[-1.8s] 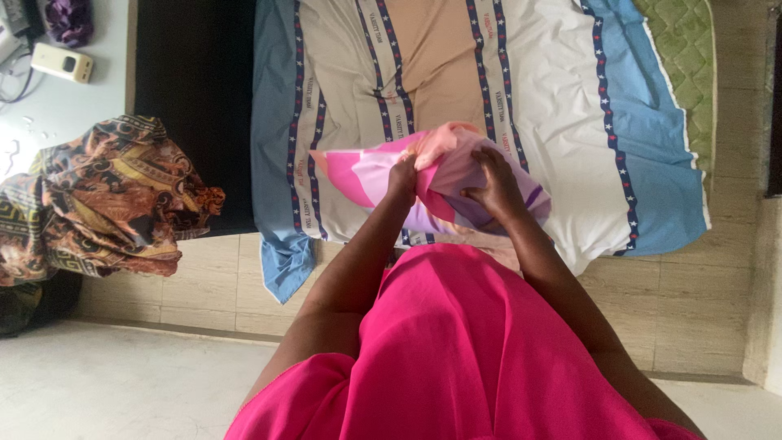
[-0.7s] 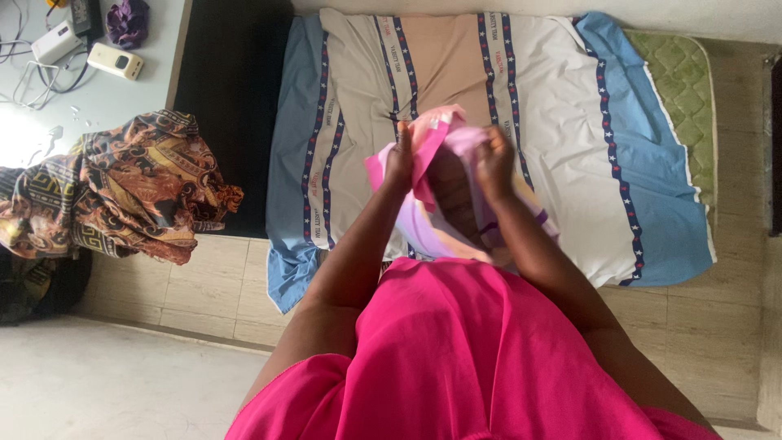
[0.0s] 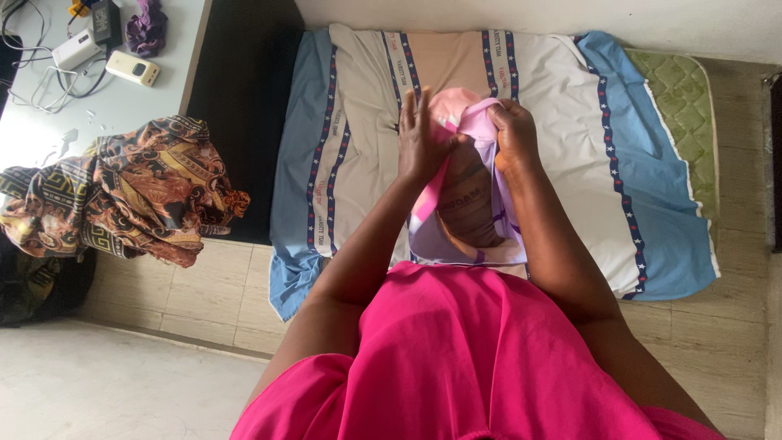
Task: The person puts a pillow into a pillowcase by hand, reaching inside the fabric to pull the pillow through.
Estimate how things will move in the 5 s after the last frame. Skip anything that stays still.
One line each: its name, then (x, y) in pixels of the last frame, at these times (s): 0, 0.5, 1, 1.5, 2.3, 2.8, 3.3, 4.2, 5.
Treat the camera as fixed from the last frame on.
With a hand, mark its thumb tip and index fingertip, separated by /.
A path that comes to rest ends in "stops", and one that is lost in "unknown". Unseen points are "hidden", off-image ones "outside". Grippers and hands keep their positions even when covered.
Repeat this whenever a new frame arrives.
pink and purple pillowcase: (462, 177) (461, 190) (456, 180) (444, 172) (455, 173) (459, 188) (465, 197) (461, 202) (460, 211)
beige striped pillow: (464, 198) (481, 199) (469, 159) (455, 148) (460, 148) (466, 157) (467, 166) stops
left hand: (458, 138)/(423, 96) (434, 125)/(434, 114) (437, 123)/(446, 124) (421, 115)/(431, 115) (425, 119)/(432, 117) (421, 147)/(413, 130) (475, 158)/(462, 116) (432, 123)/(438, 119) (415, 105)/(425, 103)
right hand: (492, 106)/(487, 105) (493, 118)/(493, 124) (494, 123)/(498, 125) (454, 144)/(454, 134) (459, 136)/(456, 136) (483, 119)/(483, 116) (463, 125)/(462, 126) (483, 156)/(488, 151) (497, 138)/(503, 130)

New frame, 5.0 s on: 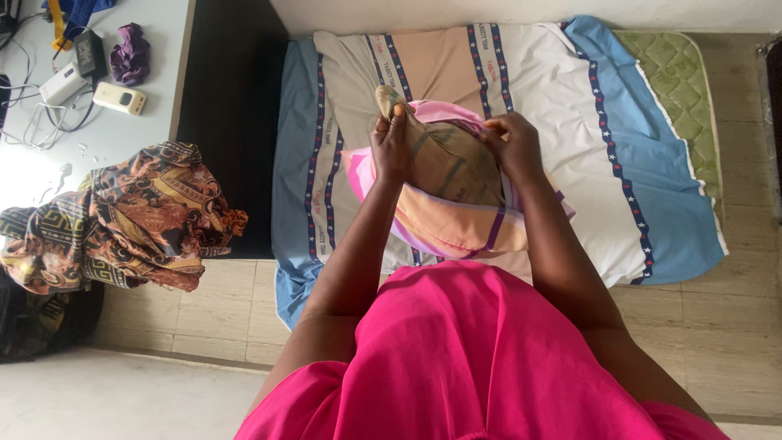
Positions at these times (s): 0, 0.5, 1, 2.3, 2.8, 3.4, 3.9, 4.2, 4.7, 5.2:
pink and purple pillowcase: (452, 210) (448, 200) (442, 183) (452, 188) (442, 189) (434, 188) (434, 188) (435, 190) (442, 191) (460, 191)
beige striped pillow: (450, 165) (432, 151) (423, 136) (422, 155) (427, 152) (423, 146) (426, 143) (424, 142) (420, 142) (398, 167)
left hand: (397, 108)/(406, 106) (379, 100)/(388, 96) (367, 90)/(379, 88) (441, 138)/(437, 130) (420, 132)/(414, 130) (396, 112)/(399, 109) (374, 105)/(380, 100) (372, 105)/(377, 103) (390, 121)/(386, 111) (470, 152)/(457, 123)
right hand: (483, 134)/(488, 125) (445, 186)/(460, 122) (457, 140)/(459, 131) (460, 144)/(468, 133) (459, 167)/(473, 128) (479, 172)/(488, 129) (486, 168)/(491, 133) (486, 148)/(490, 124) (489, 113)/(489, 108) (461, 131)/(465, 127)

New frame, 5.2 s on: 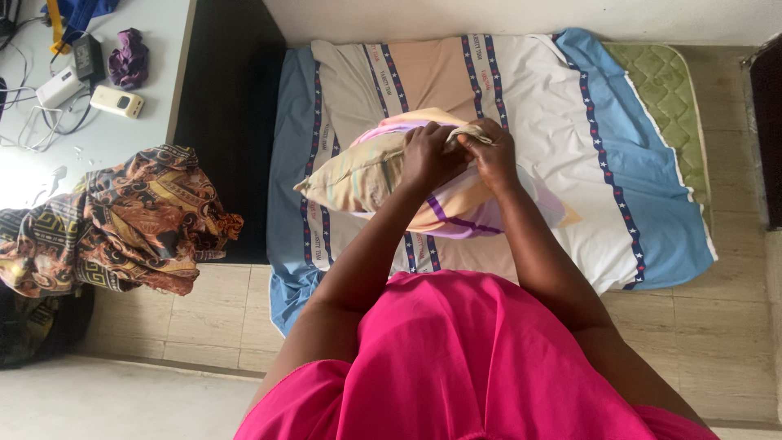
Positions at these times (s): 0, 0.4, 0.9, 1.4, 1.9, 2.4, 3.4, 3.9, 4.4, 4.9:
pink and purple pillowcase: (458, 196) (452, 198) (446, 202) (449, 204) (444, 205) (434, 207) (445, 204) (443, 210) (416, 203) (386, 193)
beige striped pillow: (397, 171) (385, 175) (381, 176) (384, 171) (379, 158) (373, 159) (429, 139) (445, 142) (453, 149) (468, 155)
left hand: (468, 157)/(455, 129) (444, 142)/(441, 135) (430, 140)/(427, 128) (428, 131)/(428, 122) (419, 124)/(417, 112) (429, 130)/(428, 118) (324, 124)/(295, 132) (342, 112)/(345, 110) (387, 98)/(390, 102) (422, 102)/(427, 100)
right hand: (459, 136)/(463, 133) (447, 151)/(454, 131) (456, 160)/(449, 140) (475, 151)/(470, 139) (488, 155)/(484, 143) (423, 158)/(451, 113) (528, 113)/(521, 104) (548, 117)/(544, 107) (529, 137)/(532, 131) (413, 163)/(445, 105)

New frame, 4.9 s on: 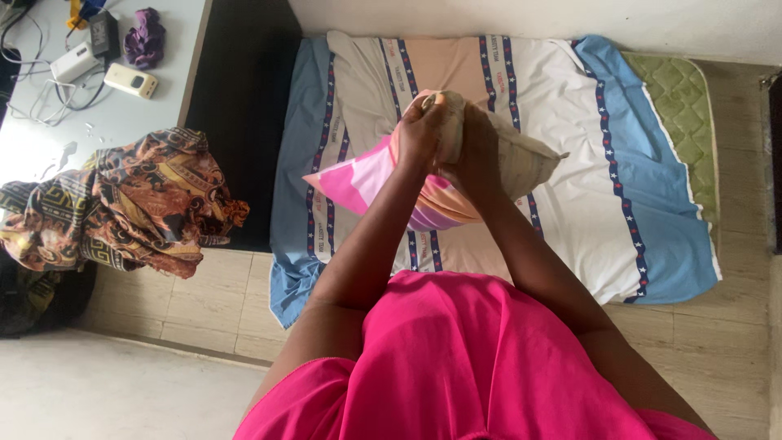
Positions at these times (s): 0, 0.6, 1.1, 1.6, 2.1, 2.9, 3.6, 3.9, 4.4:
pink and purple pillowcase: (397, 189) (435, 198) (441, 196) (431, 199) (438, 199) (435, 203) (416, 195) (416, 193) (420, 206)
beige striped pillow: (483, 156) (509, 166) (515, 167) (506, 164) (512, 162) (483, 122) (445, 96) (442, 95) (454, 114)
left hand: (440, 100)/(445, 99) (469, 120)/(457, 98) (441, 137)/(446, 120) (425, 141)/(426, 126) (492, 168)/(473, 103) (440, 114)/(419, 87) (378, 72)/(361, 61) (374, 74)/(358, 62) (376, 83)/(367, 67)
right hand: (427, 161)/(464, 105) (471, 130)/(490, 125) (483, 132)/(500, 117) (494, 130)/(510, 118) (484, 118)/(502, 105) (472, 134)/(499, 84) (445, 181)/(451, 182) (483, 154)/(480, 152) (550, 110)/(547, 101)

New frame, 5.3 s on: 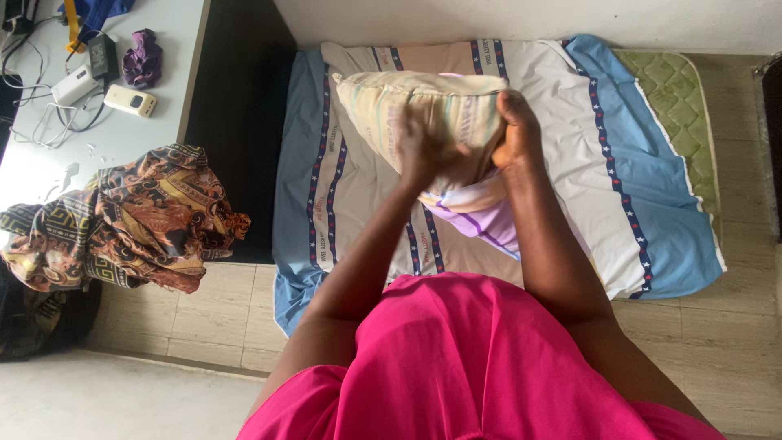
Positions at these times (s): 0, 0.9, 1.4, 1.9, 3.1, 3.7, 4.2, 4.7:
pink and purple pillowcase: (474, 210) (455, 214) (454, 206) (454, 214) (453, 207) (481, 191) (461, 206) (452, 217)
beige striped pillow: (434, 128) (381, 146) (378, 141) (383, 140) (375, 134) (376, 139) (395, 129) (434, 125)
left hand: (464, 157)/(423, 103) (425, 131)/(414, 126) (420, 128)/(416, 121) (427, 130)/(422, 124) (395, 111)/(391, 105) (420, 113)/(415, 106) (468, 138)/(460, 118) (356, 101)/(307, 105)
right hand: (505, 96)/(500, 89) (447, 148)/(460, 137) (472, 156)/(476, 146) (458, 122)/(468, 125) (453, 171)/(470, 167) (422, 156)/(442, 121) (465, 126)/(475, 117) (516, 112)/(516, 104)

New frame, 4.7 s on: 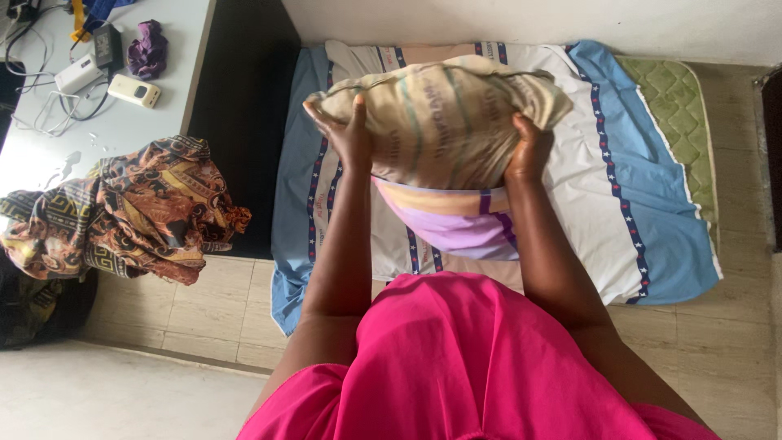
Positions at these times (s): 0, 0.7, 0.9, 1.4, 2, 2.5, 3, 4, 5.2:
pink and purple pillowcase: (455, 218) (383, 188) (375, 180) (379, 165) (444, 187) (445, 176) (443, 178) (441, 202) (445, 197)
beige striped pillow: (440, 126) (468, 115) (471, 115) (470, 119) (517, 124) (541, 106) (548, 103) (526, 116) (541, 105)
left hand: (363, 100)/(313, 102) (419, 67)/(425, 58) (432, 66)/(430, 55) (500, 114)/(484, 93) (405, 140)/(400, 119) (396, 139)/(394, 139) (391, 137)/(389, 137) (415, 125)/(413, 132) (428, 134)/(427, 114)
right hand: (522, 115)/(522, 108) (511, 126)/(518, 113) (440, 157)/(496, 118) (463, 136)/(498, 106) (514, 125)/(532, 107) (552, 113)/(572, 96) (565, 107)/(576, 89) (557, 113)/(578, 96) (583, 104)/(595, 81)

